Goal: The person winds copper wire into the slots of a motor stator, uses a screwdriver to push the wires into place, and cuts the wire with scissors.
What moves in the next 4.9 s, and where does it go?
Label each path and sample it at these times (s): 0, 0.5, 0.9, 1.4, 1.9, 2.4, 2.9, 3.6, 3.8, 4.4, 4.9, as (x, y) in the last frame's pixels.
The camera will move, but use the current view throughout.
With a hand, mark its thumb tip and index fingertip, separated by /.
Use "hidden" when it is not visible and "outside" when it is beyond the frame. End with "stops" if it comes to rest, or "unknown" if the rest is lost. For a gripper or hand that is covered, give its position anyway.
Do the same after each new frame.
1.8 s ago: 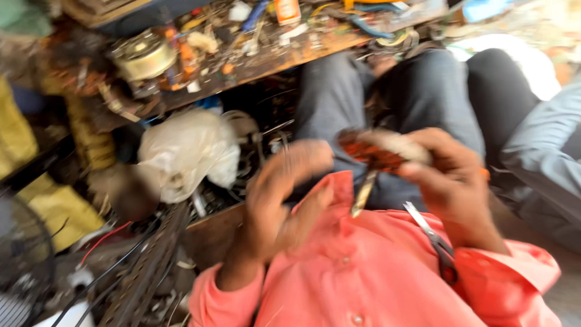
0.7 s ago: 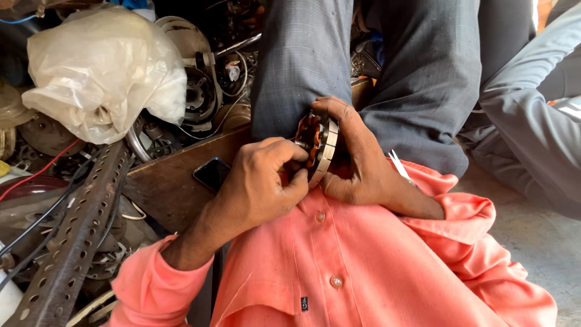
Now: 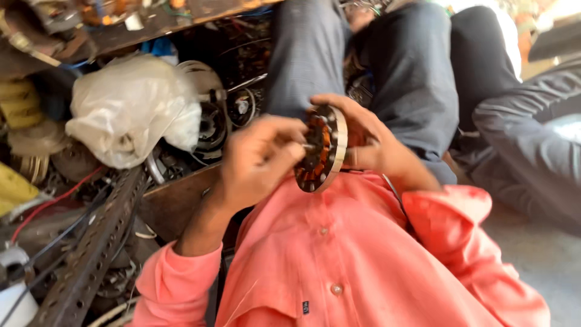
motor stator with copper windings and shaft: (322, 149) (322, 162) (309, 139) (319, 159) (318, 154) (324, 153) (331, 152) (331, 153) (324, 154) stops
blue-handled screwdriver: outside outside outside outside (280, 27) (313, 98) (352, 100) (332, 125) (330, 140) (284, 100) (302, 127)
left hand: (299, 151)/(301, 131) (320, 165)/(308, 118) (308, 144)/(286, 112) (209, 26)/(208, 18) (188, 13)/(184, 13) (320, 143)/(317, 138) (333, 145)/(327, 138) (322, 153)/(322, 146) (322, 156)/(322, 151) (301, 139)/(297, 135) (309, 150)/(304, 148)
right hand: (338, 164)/(317, 102) (344, 161)/(274, 128) (327, 129)/(313, 112) (325, 165)/(319, 146) (324, 168)/(323, 139) (329, 164)/(321, 148) stops

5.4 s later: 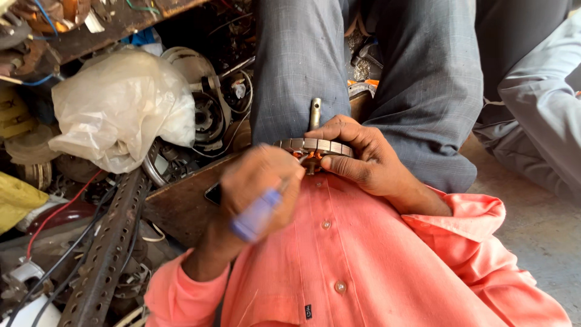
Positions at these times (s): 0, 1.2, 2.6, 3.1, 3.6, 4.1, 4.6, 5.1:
motor stator with copper windings and shaft: (313, 151) (315, 157) (314, 157) (338, 155) (311, 151) stops
blue-handled screwdriver: (266, 204) (266, 180) (237, 177) (315, 171) (219, 165) (252, 133) (297, 218) (361, 195)
left hand: (296, 167)/(291, 167) (292, 167)/(284, 167) (290, 171)/(282, 167) (317, 160)/(315, 158) (275, 153)/(267, 156) (286, 145)/(282, 146) (304, 180)/(304, 176) (322, 215)/(323, 207)
right hand: (323, 163)/(307, 140) (320, 169)/(309, 149) (326, 170)/(315, 148) (323, 167)/(318, 154) (318, 160)/(315, 148) (317, 162)/(314, 148) (320, 163)/(316, 148) (328, 163)/(324, 148)

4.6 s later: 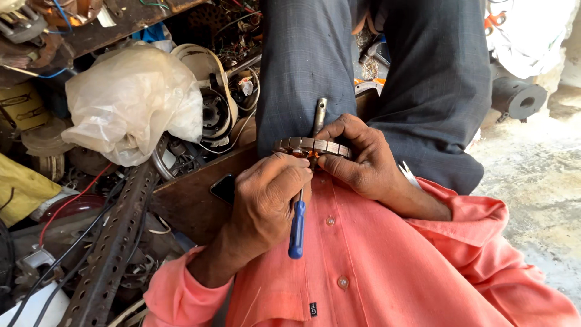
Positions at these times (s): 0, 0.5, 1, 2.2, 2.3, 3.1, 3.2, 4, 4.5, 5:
motor stator with copper windings and shaft: (313, 150) (313, 151) (325, 149) (318, 146) (320, 145) (317, 145) (318, 145) (320, 147) stops
blue-handled screwdriver: (299, 211) (363, 195) stops
left hand: (306, 175)/(306, 171) (324, 211)/(325, 203) (291, 202)/(292, 196) (310, 160)/(316, 152) (312, 158)/(316, 151) (314, 165)/(317, 153) (315, 164)/(316, 154) (312, 162)/(320, 148) (317, 154)/(323, 146) (323, 160)/(327, 146)
right hand: (323, 160)/(319, 146) (331, 160)/(328, 146) (338, 158)/(335, 143) (327, 160)/(324, 146) (326, 160)/(324, 145) (321, 161)/(320, 145) (321, 161)/(320, 145) (323, 160)/(325, 144) stops

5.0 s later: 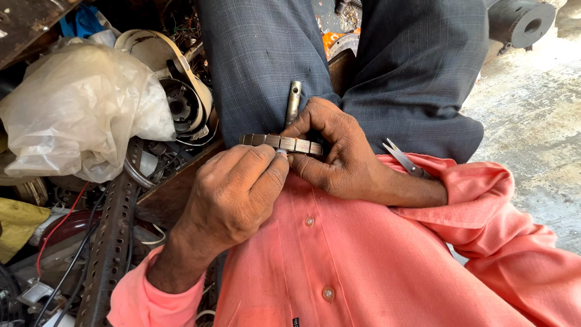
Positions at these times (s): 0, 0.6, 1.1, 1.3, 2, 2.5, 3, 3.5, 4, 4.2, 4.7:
blue-handled screwdriver: (344, 194) (344, 194) (344, 194) (344, 194) (344, 194) (344, 194) (344, 194) (310, 216) (235, 237) (230, 235) (251, 244)
left hand: (280, 170)/(281, 153) (292, 171)/(291, 158) (275, 160)/(261, 144) (275, 157)/(262, 149) (263, 172)/(260, 153) (272, 143)/(265, 128) (286, 190)/(294, 178) (264, 201)/(261, 194) (270, 172)/(266, 176) (267, 173)/(264, 174) (269, 189)/(267, 181)
right hand: (289, 159)/(290, 144) (299, 156)/(291, 140) (286, 169)/(287, 149) (286, 164)/(284, 147) (292, 160)/(285, 143) (291, 145)/(293, 132) (287, 160)/(286, 130) stops

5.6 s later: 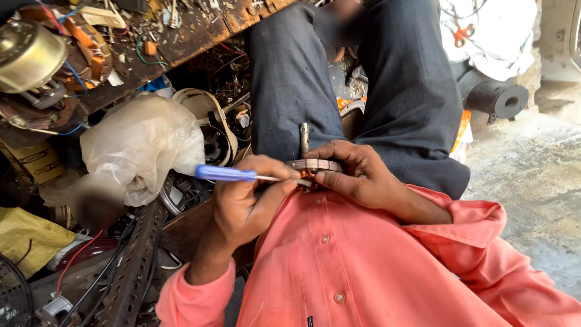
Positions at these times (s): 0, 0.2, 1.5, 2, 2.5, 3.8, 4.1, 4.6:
motor stator with copper windings and shaft: (311, 170) (314, 169) (303, 170) (303, 171) (300, 174) (306, 175) (302, 191) (298, 179)
blue-handled screwdriver: (248, 175) (270, 160) (230, 163) (234, 161) (287, 212) (202, 139) hidden hidden
left hand: (288, 182)/(283, 177) (304, 171)/(296, 166) (271, 165)/(264, 166) (273, 166)/(266, 166) (293, 186)/(285, 183) (265, 149)/(253, 130) outside unknown
right hand: (317, 177)/(304, 159) (318, 181)/(305, 162) (305, 178)/(297, 165) (305, 179)/(297, 168) (304, 184)/(297, 169) (313, 183)/(305, 167) (313, 193)/(302, 175) (310, 185)/(301, 171)

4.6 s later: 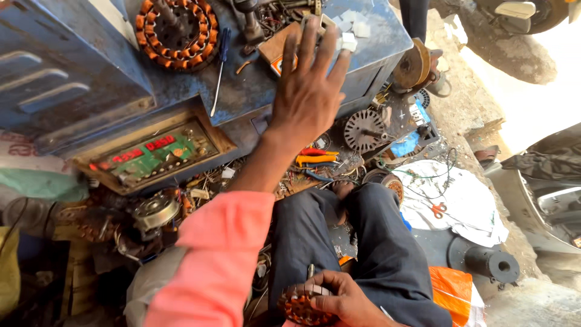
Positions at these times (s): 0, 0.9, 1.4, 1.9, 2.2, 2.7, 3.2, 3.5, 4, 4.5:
motor stator with copper windings and shaft: (306, 304) (316, 295) stops
metal scissors with dark and red handles: (385, 304) (385, 304) (399, 326) (398, 306) (342, 262) (338, 258) (338, 260) (348, 256) (344, 265) (343, 259)
left hand: (337, 94)/(337, 54) (338, 252)/(340, 247) (330, 245)/(332, 239) (328, 238)/(320, 230) (331, 239)/(323, 230) (330, 238)/(323, 230) (333, 242)/(326, 233) (332, 242)/(326, 230) (334, 243)/(328, 224) (336, 245)/(329, 227)
right hand: (315, 306)/(307, 295) (311, 310)/(303, 284) outside/(395, 311) outside/(407, 307) (358, 309)/(352, 266) (350, 306)/(344, 264) (351, 304)/(347, 263) (364, 301)/(361, 262) (360, 315)/(355, 269) (360, 307)/(352, 265)

